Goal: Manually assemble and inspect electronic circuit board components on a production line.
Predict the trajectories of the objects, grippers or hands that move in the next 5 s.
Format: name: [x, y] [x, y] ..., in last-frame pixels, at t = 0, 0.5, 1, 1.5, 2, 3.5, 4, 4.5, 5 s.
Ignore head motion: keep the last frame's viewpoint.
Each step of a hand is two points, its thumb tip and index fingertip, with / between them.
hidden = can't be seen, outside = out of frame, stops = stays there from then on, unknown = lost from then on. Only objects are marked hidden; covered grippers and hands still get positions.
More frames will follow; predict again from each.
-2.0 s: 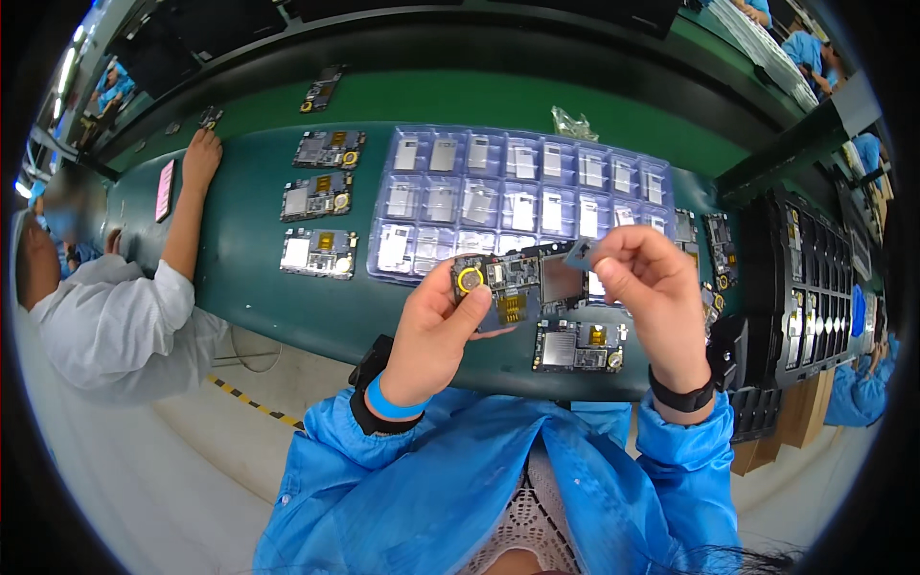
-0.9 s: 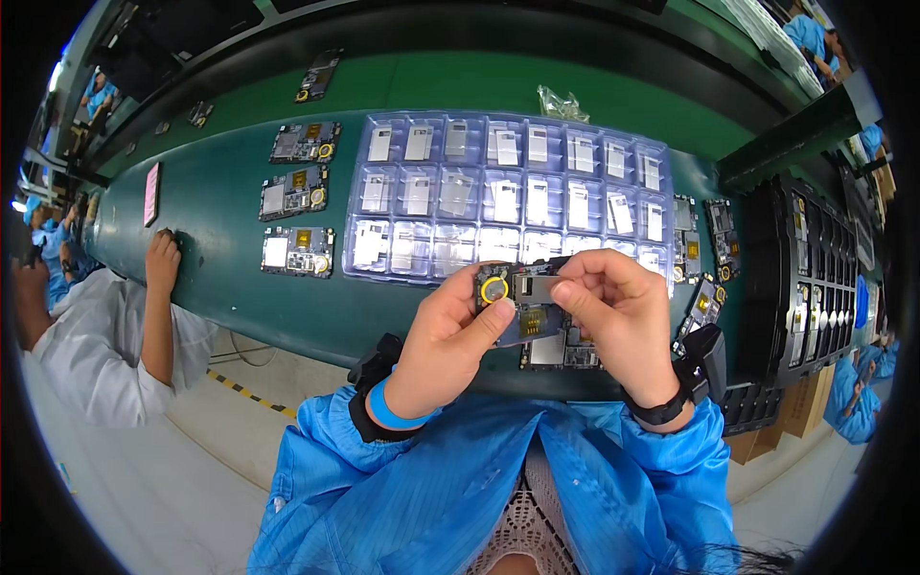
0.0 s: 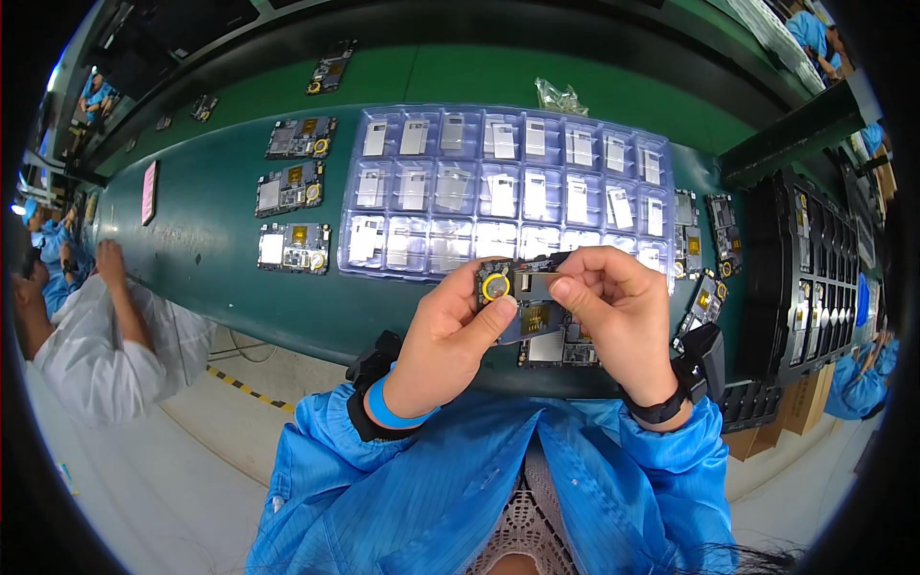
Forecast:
circuit board with yellow ring: hidden hidden hidden hidden hidden hidden [427, 53] [452, 64] [323, 193]
left hand: [511, 300]/[520, 266] [514, 301]/[517, 271] [517, 297]/[509, 277] [517, 292]/[510, 276] [524, 289]/[514, 269] [453, 221]/[443, 197] [442, 242]/[439, 223] [438, 244]/[435, 223] [277, 243]/[277, 210]
right hand: [555, 288]/[560, 275] [558, 287]/[567, 279] [554, 286]/[580, 282] [573, 273]/[606, 265] [561, 285]/[581, 272] [837, 313]/[851, 318] [460, 46]/[470, 25] [446, 44]/[463, 25] [410, 156]/[419, 157]

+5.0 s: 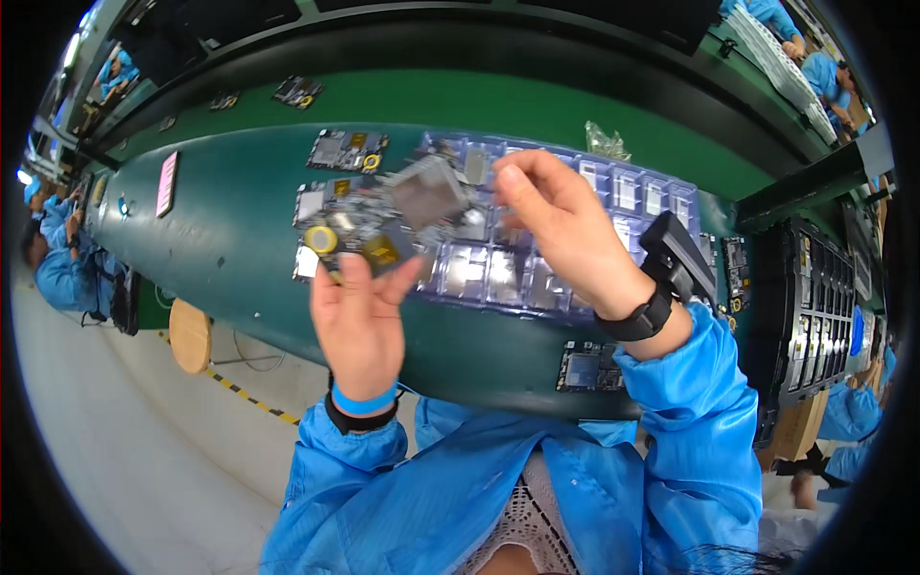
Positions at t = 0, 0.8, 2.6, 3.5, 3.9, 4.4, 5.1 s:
circuit board with yellow ring: [391, 213] [309, 245] [610, 318] [614, 314] [616, 314] [614, 316] [596, 302]
left hand: [348, 260]/[345, 225] [268, 300]/[267, 266] [589, 321]/[593, 292] [598, 318]/[588, 299] [598, 316]/[588, 298] [596, 312]/[588, 296] [590, 291]/[586, 288]
right hand: [494, 190]/[496, 191] [427, 275]/[439, 256] [627, 302]/[629, 298] [626, 308]/[644, 294] [629, 316]/[651, 303] [629, 309]/[649, 289] [636, 316]/[656, 295]

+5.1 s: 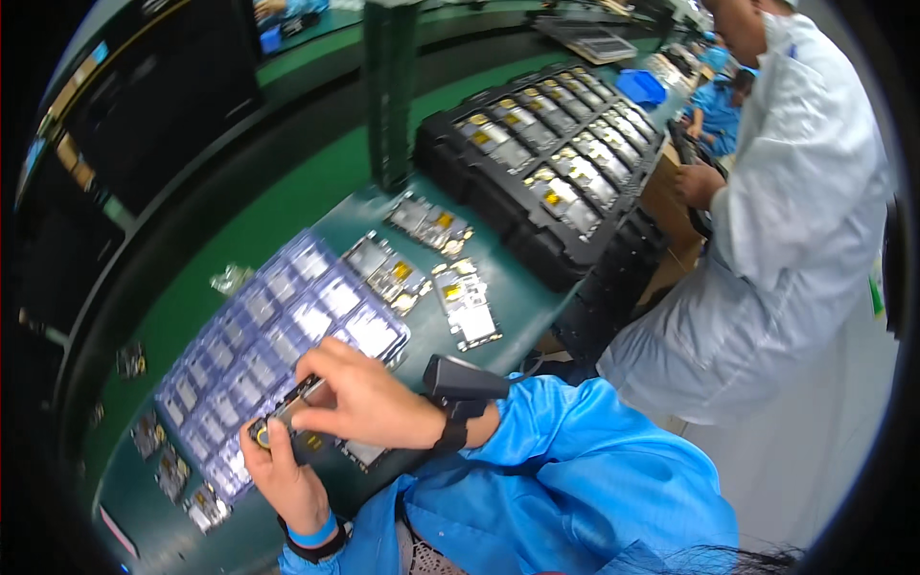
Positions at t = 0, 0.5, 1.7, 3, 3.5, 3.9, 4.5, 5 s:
circuit board with yellow ring: [295, 415] [314, 391] [628, 199] [538, 121] hidden hidden hidden hidden
small metal shield cover: [290, 415] [309, 390] [615, 180] hidden hidden hidden hidden hidden
circuit board with yellow ring: hidden hidden hidden hidden hidden hidden [183, 305] [174, 433]
left hand: [270, 424]/[273, 420] [289, 407]/[285, 392] [290, 392]/[283, 371] [266, 429]/[263, 413] [266, 431]/[270, 423] [270, 434]/[270, 419] [234, 462]/[228, 449] [184, 484]/[175, 458]
right hand: [305, 411]/[308, 379] [333, 386]/[338, 357] [649, 208]/[646, 197] [541, 115]/[547, 117] [562, 105]/[567, 109] outside [189, 315]/[182, 285] [168, 427]/[189, 430]

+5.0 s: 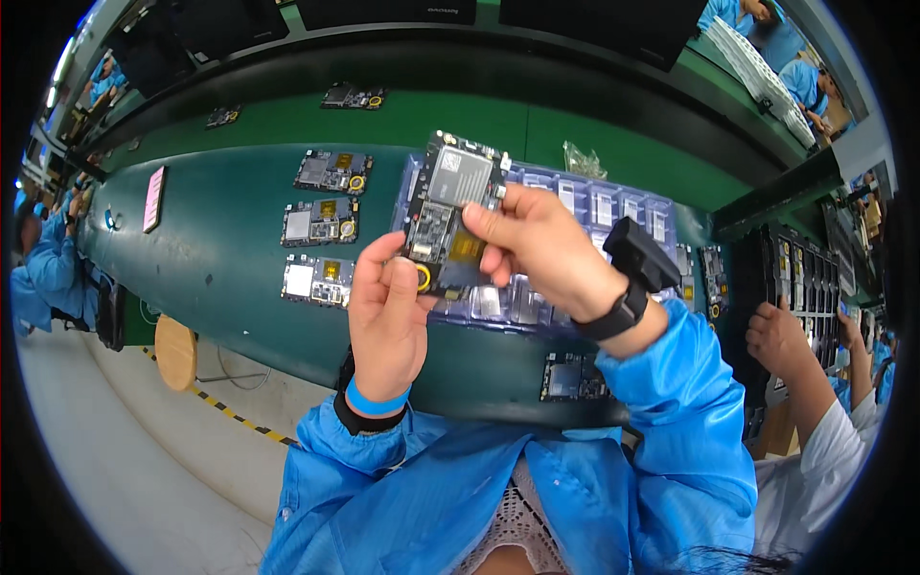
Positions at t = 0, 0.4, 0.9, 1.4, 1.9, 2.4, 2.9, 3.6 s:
circuit board with yellow ring: [454, 213] [324, 233] [323, 259] [509, 409] [520, 383] [482, 360] [313, 372] [307, 337]
clear plastic compartment tray: [539, 244] [539, 244] [534, 237] [533, 235] [504, 162] [406, 97] [339, 160] [597, 190]
left hand: [400, 262]/[402, 227] [278, 286]/[286, 262] [283, 301]/[288, 273] [479, 384]/[493, 379] [498, 364]/[505, 359] [441, 353]/[452, 344] [271, 384]/[275, 372] [265, 357]/[273, 342]
right hand: [469, 205]/[471, 228] [578, 340]/[573, 324] [593, 319]/[597, 309] [579, 321]/[581, 317] [674, 214]/[680, 211] [681, 395]/[668, 500] [649, 284]/[639, 325] [708, 160]/[718, 175]

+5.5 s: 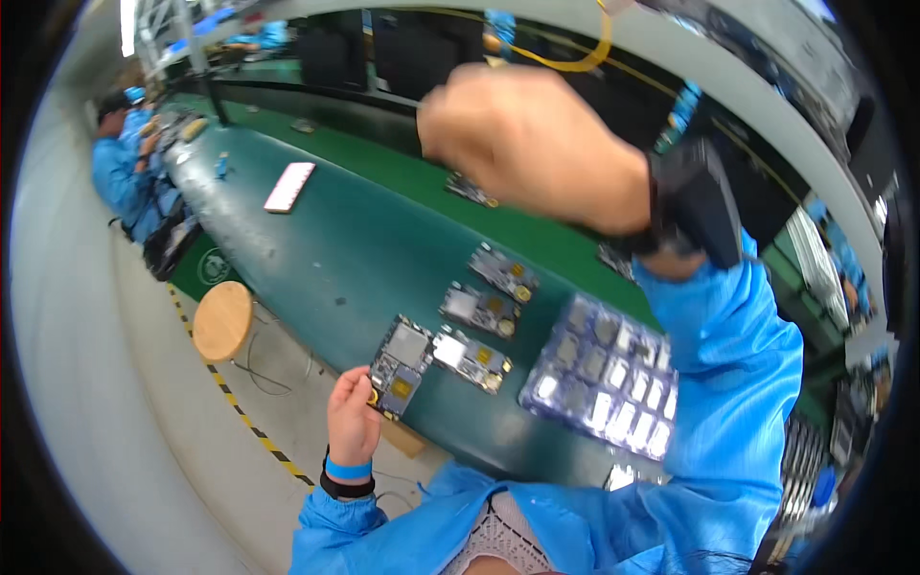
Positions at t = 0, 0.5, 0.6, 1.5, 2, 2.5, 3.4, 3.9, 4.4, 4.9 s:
circuit board with yellow ring: [400, 367] [401, 369] [388, 364] [348, 393] [572, 405] [566, 396] [588, 389] [604, 395] [645, 398] [627, 388]
circuit board with yellow ring: [617, 260] [627, 271] [631, 270] [395, 308] [408, 310] stops
left hand: [365, 379]/[372, 370] [367, 384]/[374, 374] [354, 381]/[362, 370] [311, 401]/[327, 383] [523, 386]/[540, 383] [530, 375]/[545, 372] [570, 375]/[581, 382] [592, 387]/[600, 381] [636, 380]/[631, 380] [605, 380]/[598, 386]
right hand: [462, 101]/[469, 92] [640, 279]/[648, 258] [643, 277]/[650, 262] [408, 303]/[415, 286] unknown

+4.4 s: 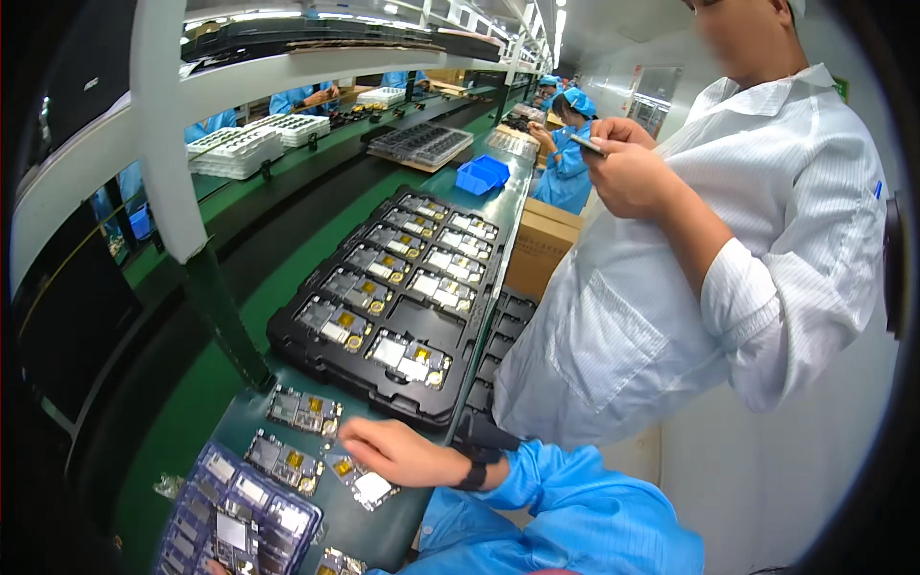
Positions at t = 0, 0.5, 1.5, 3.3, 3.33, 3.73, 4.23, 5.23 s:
circuit board with yellow ring: [234, 543] [237, 534] [245, 572] [283, 569] [284, 570] [284, 568] [285, 568] [271, 566]
left hand: [210, 571]/[217, 557] [226, 570]/[236, 569] outside/[222, 572] outside/[264, 566] outside/[265, 566] outside/[267, 565] outside/[266, 563] outside/[266, 571]
right hand: [346, 452]/[344, 449] [377, 460]/[371, 451] [372, 462]/[367, 454] [279, 558]/[276, 550] [279, 558]/[276, 549] [279, 557]/[276, 548] [279, 554]/[276, 547] [276, 561]/[267, 553]

